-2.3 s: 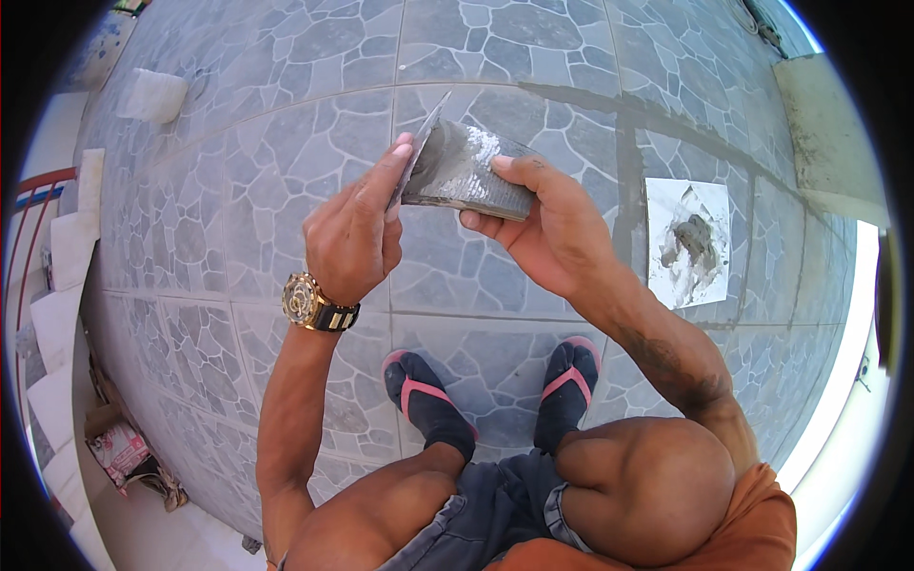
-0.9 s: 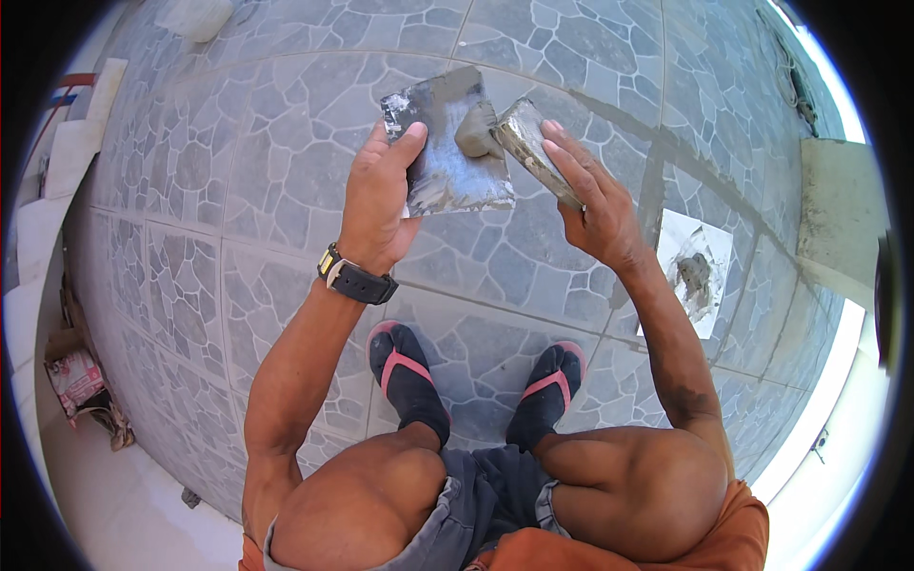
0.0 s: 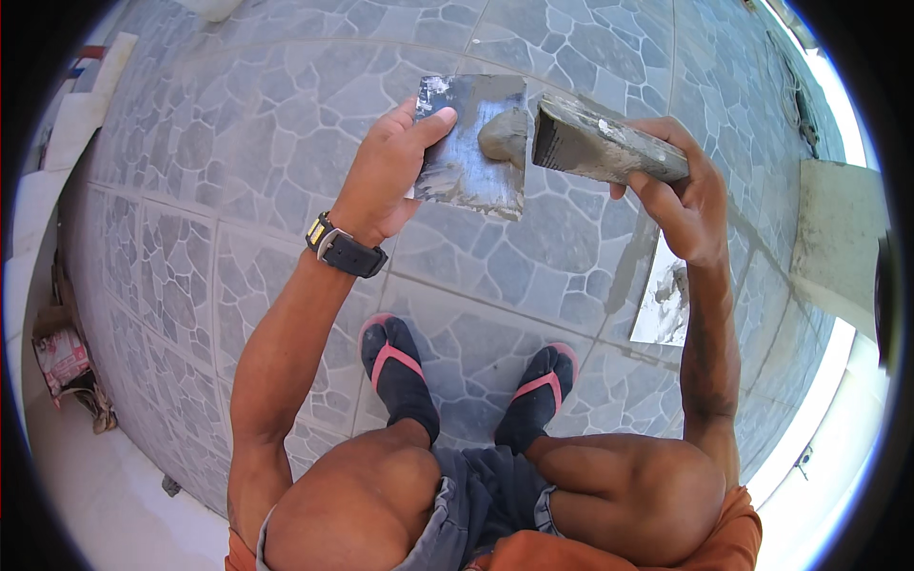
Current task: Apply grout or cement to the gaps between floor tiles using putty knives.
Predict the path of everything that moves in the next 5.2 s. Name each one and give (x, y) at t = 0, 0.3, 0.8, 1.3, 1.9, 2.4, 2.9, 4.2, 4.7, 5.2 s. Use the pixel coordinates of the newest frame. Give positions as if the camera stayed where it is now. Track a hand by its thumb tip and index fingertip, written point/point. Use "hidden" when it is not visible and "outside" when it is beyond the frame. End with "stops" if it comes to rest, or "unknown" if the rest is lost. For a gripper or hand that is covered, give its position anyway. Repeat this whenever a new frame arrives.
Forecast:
flat metal putty blade: (471, 146) (473, 147) (461, 143) (438, 138) (427, 161) (412, 166) stops
thick textured rubber grout spreader: (607, 146) (581, 161) (575, 157) (598, 131) (570, 92) (589, 107) (532, 83) (567, 94) (495, 37) (545, 78)
left hand: (454, 111)/(468, 106) (455, 114)/(471, 106) (445, 109)/(460, 101) (425, 115)/(438, 111) (412, 135)/(425, 129) (396, 141)/(410, 135) (388, 145)/(401, 139) stops
right hand: (647, 180)/(625, 131) (633, 192)/(607, 147) (642, 195)/(593, 155) (640, 154)/(616, 120) (572, 119)/(569, 105) (580, 84)/(588, 85) (536, 111)/(534, 103) (549, 70)/(558, 69) (498, 53)/(504, 51) (526, 56)/(535, 57)

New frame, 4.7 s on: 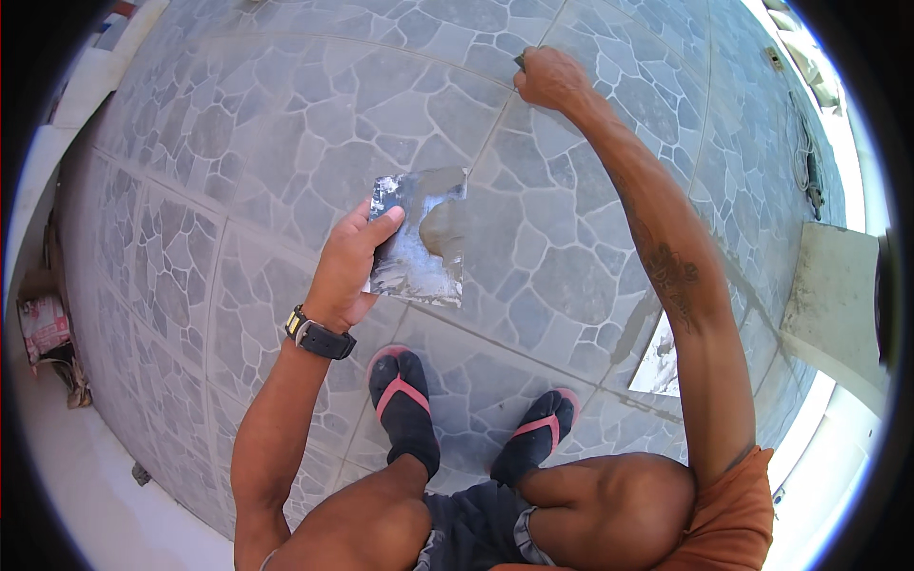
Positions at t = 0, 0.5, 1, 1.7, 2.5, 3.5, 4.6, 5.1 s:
flat metal putty blade: (418, 236) (420, 231) (420, 235) (429, 230) (427, 228) (536, 170) hidden (489, 196)
thick textured rubber grout spreader: (521, 63) (571, 115) (513, 64) (616, 126) (705, 216) (610, 232) (682, 208) (661, 171)
left hand: (403, 209)/(416, 199) (404, 207)/(416, 197) (400, 210)/(412, 195) (408, 202)/(426, 186) (407, 205)/(423, 190) (521, 157)/(536, 135) unknown
right hand: (523, 82)/(530, 78) (554, 88)/(563, 89) (538, 66)/(527, 62) (653, 143)/(619, 129) (733, 233)/(716, 214) (638, 279)/(637, 256) (701, 223)/(699, 210) (662, 156)/(665, 156)

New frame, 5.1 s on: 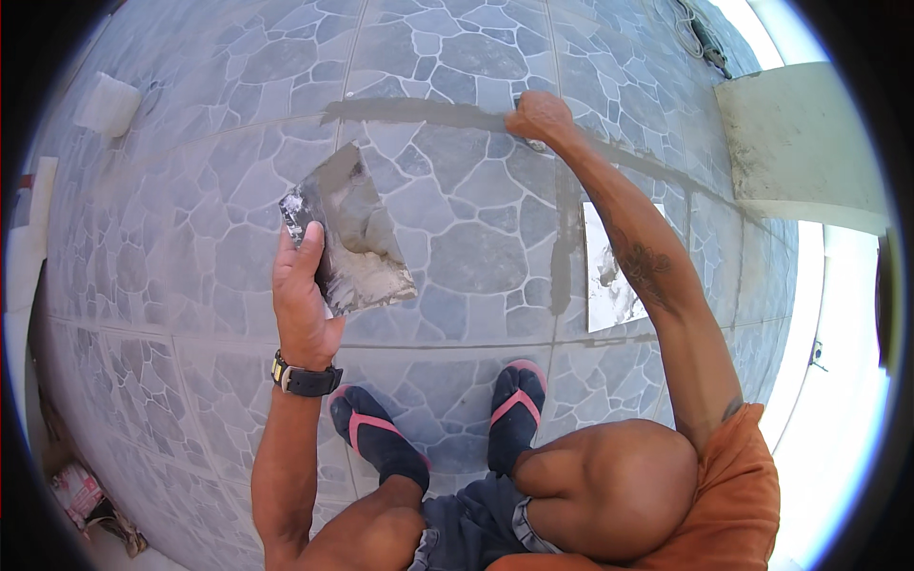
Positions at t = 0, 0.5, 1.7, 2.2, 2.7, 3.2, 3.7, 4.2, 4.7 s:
flat metal putty blade: (348, 234) (304, 253) (535, 313) (514, 331) (529, 296) (469, 244) (504, 252) (518, 263) (496, 254)
thick textured rubber grout spreader: (526, 128) (321, 142) (715, 372) (637, 389) (600, 250) (527, 227) (517, 236) (498, 236) (514, 225)
left hand: (309, 227)/(318, 201) (277, 250)/(286, 223) (469, 351)/(488, 243) (480, 357)/(490, 256) (476, 308)/(485, 215) (427, 248)/(436, 192) (454, 248)/(470, 193) (468, 267)/(477, 192) (443, 264)/(447, 180)
right hand: (519, 115)/(525, 113) (336, 126)/(340, 136) (693, 375)/(748, 391) (637, 368)/(675, 436) (612, 274)/(625, 248) (541, 256)/(540, 222) (531, 259)/(526, 225) (517, 253)/(512, 222) (532, 246)/(527, 211)

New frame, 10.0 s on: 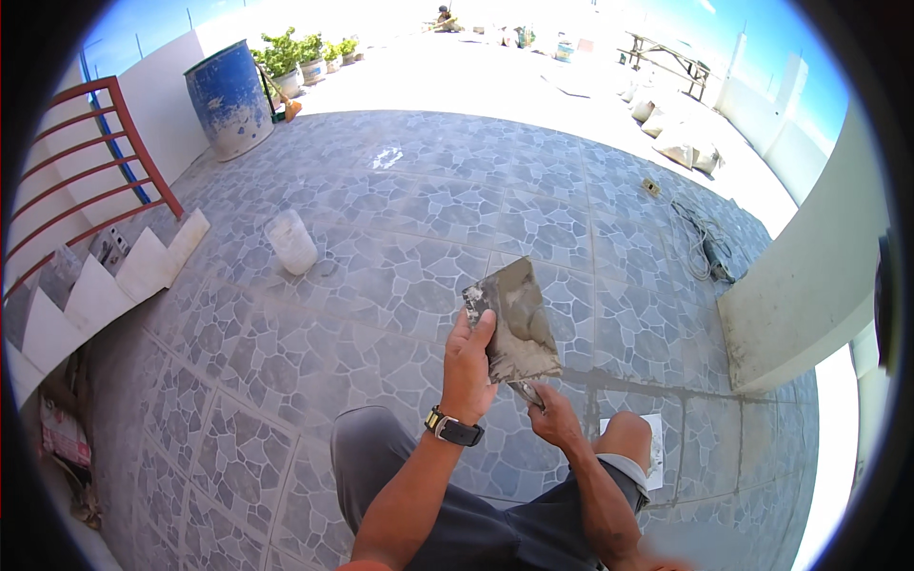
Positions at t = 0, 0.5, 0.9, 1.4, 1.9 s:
thick textured rubber grout spreader: (528, 394) (528, 396) (533, 399) (542, 411) (547, 414)

